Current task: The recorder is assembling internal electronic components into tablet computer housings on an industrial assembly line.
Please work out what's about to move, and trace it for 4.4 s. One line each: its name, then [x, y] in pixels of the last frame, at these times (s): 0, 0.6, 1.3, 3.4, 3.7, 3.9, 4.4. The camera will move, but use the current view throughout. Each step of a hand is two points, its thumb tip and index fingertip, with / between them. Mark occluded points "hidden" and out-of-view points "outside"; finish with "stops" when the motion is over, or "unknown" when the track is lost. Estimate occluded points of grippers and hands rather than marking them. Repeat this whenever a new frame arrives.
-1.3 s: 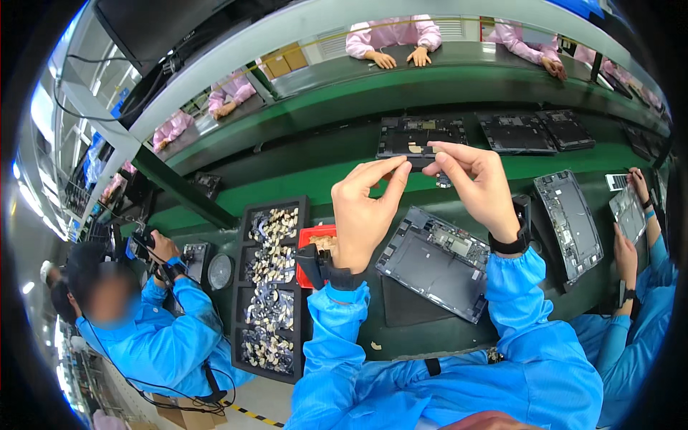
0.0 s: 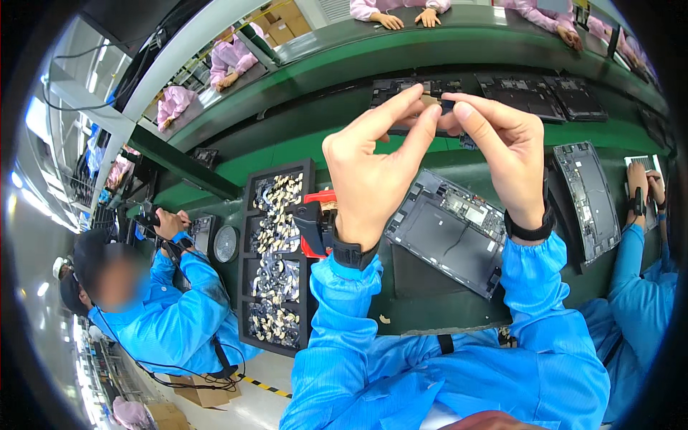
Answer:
small black electronic module with flex cable: [441, 104] [450, 99] [477, 84] hidden [409, 138] [415, 132] [438, 116]
left hand: [429, 114]/[414, 87] [410, 368]/[401, 371] [243, 276]/[251, 272] [247, 371]/[269, 379] [372, 305]/[367, 305] [422, 172]/[411, 165] [430, 136]/[424, 130]
right hand: [459, 112]/[445, 95] [469, 100]/[453, 87] [498, 97]/[480, 76] unknown

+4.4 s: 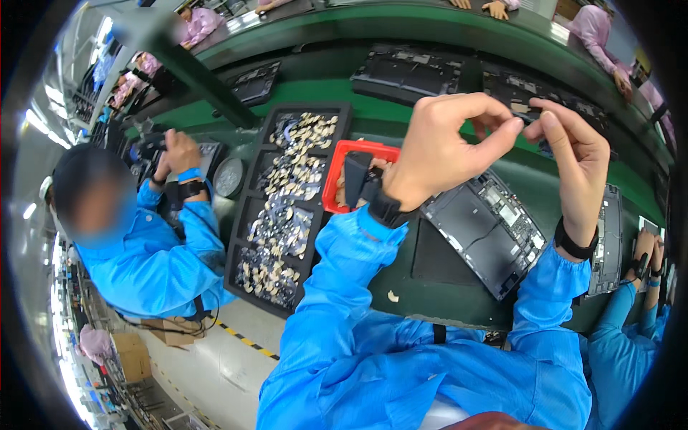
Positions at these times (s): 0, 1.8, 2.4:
small black electronic module with flex cable: [527, 112] [423, 333] [421, 340]
left hand: [514, 128]/[507, 119] [424, 346]/[425, 336] [413, 347]/[418, 337]
right hand: [544, 119]/[530, 102] [429, 342]/[426, 335] [426, 345]/[422, 334]

